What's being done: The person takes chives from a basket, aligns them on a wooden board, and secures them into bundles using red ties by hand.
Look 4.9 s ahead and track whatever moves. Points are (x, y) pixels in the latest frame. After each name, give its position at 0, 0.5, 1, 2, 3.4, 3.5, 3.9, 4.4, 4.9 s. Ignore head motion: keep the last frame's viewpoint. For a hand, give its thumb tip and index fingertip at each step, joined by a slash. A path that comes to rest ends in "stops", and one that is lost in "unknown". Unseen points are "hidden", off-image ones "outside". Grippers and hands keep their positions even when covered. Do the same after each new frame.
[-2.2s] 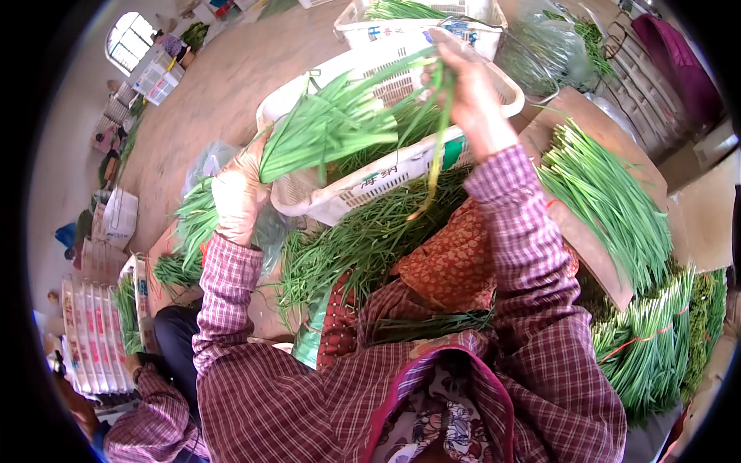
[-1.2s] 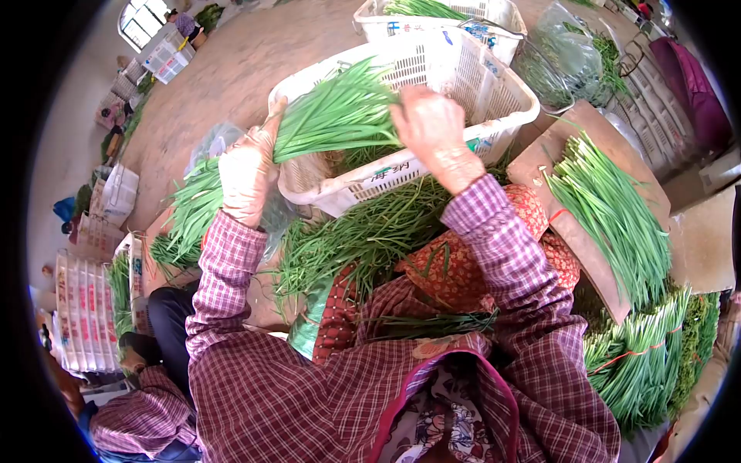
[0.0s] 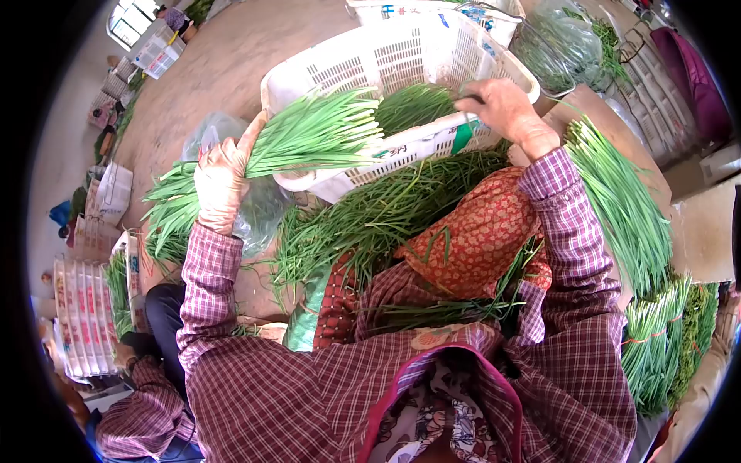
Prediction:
bunch of green chives: (276, 148) (286, 150) (246, 147) (307, 169) (300, 179) (303, 180) (296, 178) (304, 181) (298, 189)
left hand: (236, 159)/(263, 116) (242, 160)/(278, 113) (245, 166)/(239, 139) (320, 206)/(327, 181) (305, 215)/(322, 194) (308, 214)/(324, 193) (302, 208)/(320, 188) (306, 224)/(331, 179) (301, 234)/(321, 188)
right hand: (442, 106)/(450, 89) (393, 108)/(404, 106) (482, 132)/(487, 128) (346, 86)/(355, 76) (376, 102)/(394, 97) (335, 134)/(359, 130) (332, 216)/(341, 220) (345, 109)/(347, 111) (400, 92)/(409, 74)

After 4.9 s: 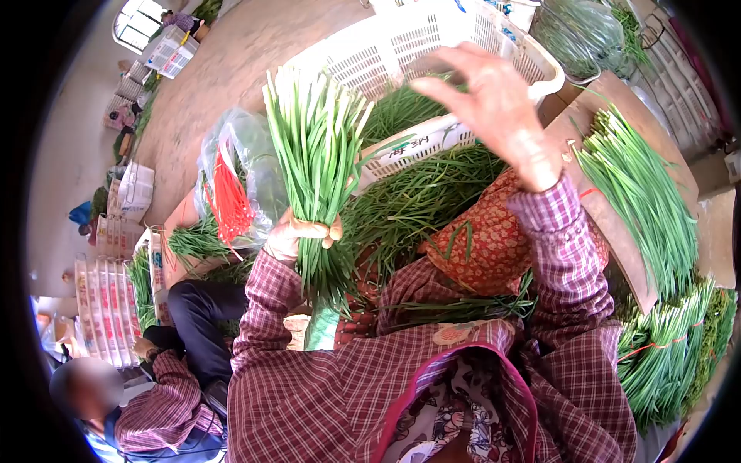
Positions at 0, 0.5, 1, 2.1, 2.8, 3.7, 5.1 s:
bunch of green chives: (317, 185) (326, 181) (454, 139) (478, 164) (438, 161) (464, 172) (417, 208)
left hand: (321, 233)/(341, 183) (339, 214)/(346, 196) (427, 217)/(414, 133) (254, 75)/(270, 59) (313, 79)/(330, 50) (250, 106)/(257, 88) (360, 147)/(386, 102)
right hand: (418, 84)/(427, 63) (432, 63)/(447, 46) (437, 94)/(425, 84) (481, 125)/(460, 115) (440, 141)/(413, 122) (473, 150)/(440, 143) (405, 130)/(410, 97)

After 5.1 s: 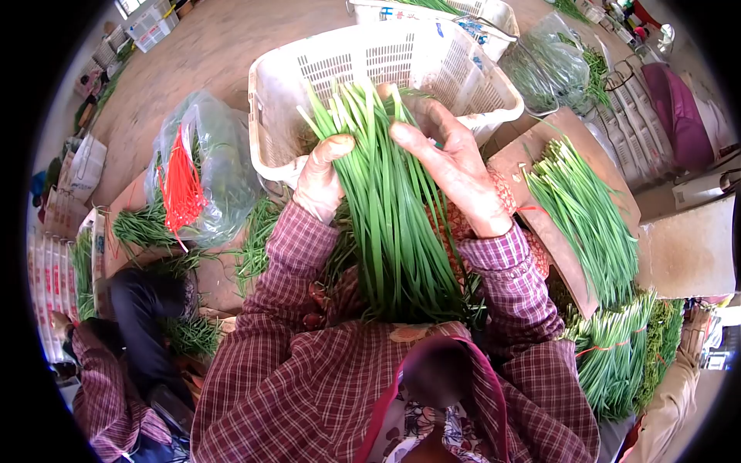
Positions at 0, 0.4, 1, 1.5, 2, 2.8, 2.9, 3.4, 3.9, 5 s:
bunch of green chives: (388, 203) (382, 204) (377, 207) (378, 214) (384, 212) (407, 210) (407, 208) (410, 211) (415, 208) (380, 222)
left hand: (346, 139)/(370, 104) (342, 144)/(371, 98) (335, 145)/(372, 128) (364, 160)/(401, 126) (376, 159)/(402, 131) (385, 152)/(394, 130) (376, 148)/(396, 124) (383, 143)/(392, 128) (351, 102)/(351, 105) (319, 107)/(338, 96)
right hand: (395, 129)/(398, 103) (426, 91)/(416, 90) (398, 118)/(419, 110) (415, 98)/(437, 85) (392, 92)/(383, 94) (393, 127)/(399, 107) (408, 122)/(404, 110) (404, 120)/(397, 109) (497, 88)/(479, 84) (346, 147)/(355, 132)

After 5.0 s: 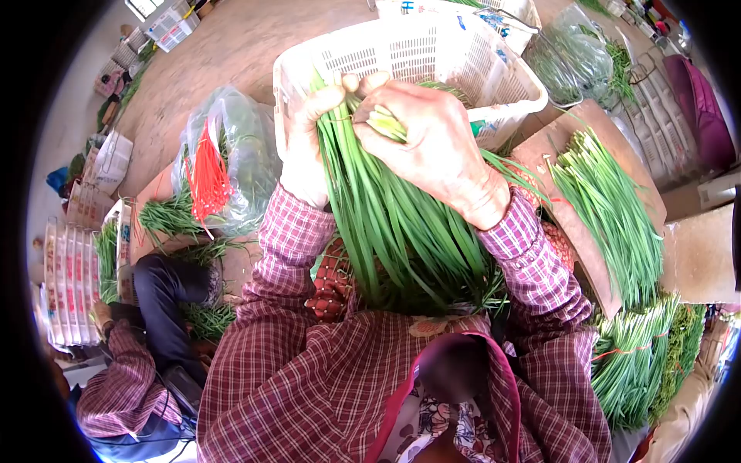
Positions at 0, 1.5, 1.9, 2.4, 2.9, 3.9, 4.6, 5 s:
bunch of green chives: (394, 203) (406, 206) (419, 201) (420, 205) (417, 203) (441, 194) (445, 197) (444, 200)
left hand: (333, 92)/(351, 82) (365, 107)/(373, 102) (375, 103)/(387, 98) (371, 99)/(388, 98) (374, 107)/(391, 103) (403, 128)/(408, 116) (411, 130)/(419, 115) (399, 122)/(407, 117)
right hand: (359, 129)/(368, 115) (603, 74)/(591, 74) (431, 90)/(435, 90) (424, 138)/(426, 122) (496, 85)/(492, 93) (434, 111)/(434, 106) (427, 112)/(428, 102) (437, 105)/(436, 106)

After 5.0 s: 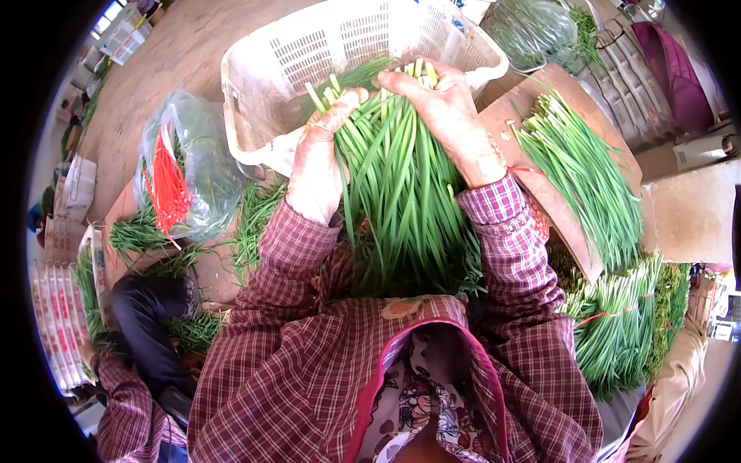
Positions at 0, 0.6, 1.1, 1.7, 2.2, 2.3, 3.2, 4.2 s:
bunch of green chives: (399, 179) (421, 168) (436, 160) (432, 162) (447, 163) (444, 154) (322, 78) (375, 216)
left hand: (343, 102)/(351, 96) (131, 124)/(140, 123) (449, 184)/(449, 166) (439, 189)/(424, 173) (369, 155)/(360, 127) (256, 121)/(266, 89) outside (368, 138)/(398, 117)
right hand: (382, 78)/(383, 80) (458, 51)/(447, 52) (441, 48)/(452, 51) (441, 50)/(460, 47) (502, 46)/(494, 38) (530, 35)/(519, 27) outside (339, 45)/(337, 54)

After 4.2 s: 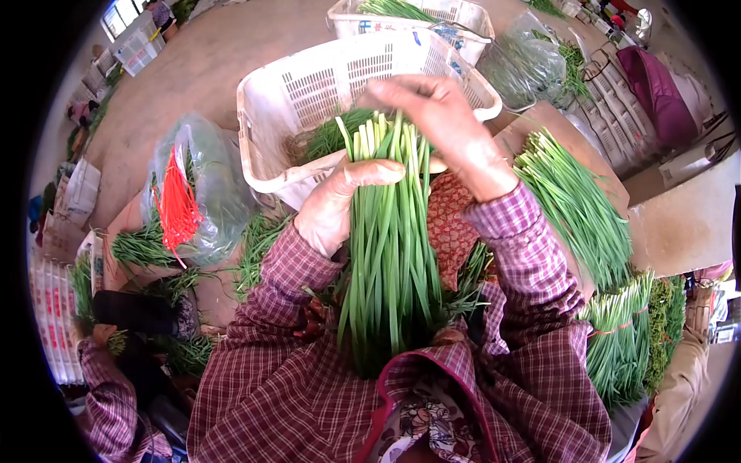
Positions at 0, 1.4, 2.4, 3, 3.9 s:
bunch of green chives: (390, 237) (388, 271) (401, 258) (267, 96) (412, 205)
left hand: (388, 170)/(410, 154) (362, 166)/(391, 139) (373, 151)/(426, 158) (165, 19)/(179, 6) (493, 287)/(494, 278)
right hand: (369, 91)/(364, 98) (327, 254)/(332, 239) (331, 142)/(324, 143) (377, 164)/(366, 140) (527, 137)/(522, 128)

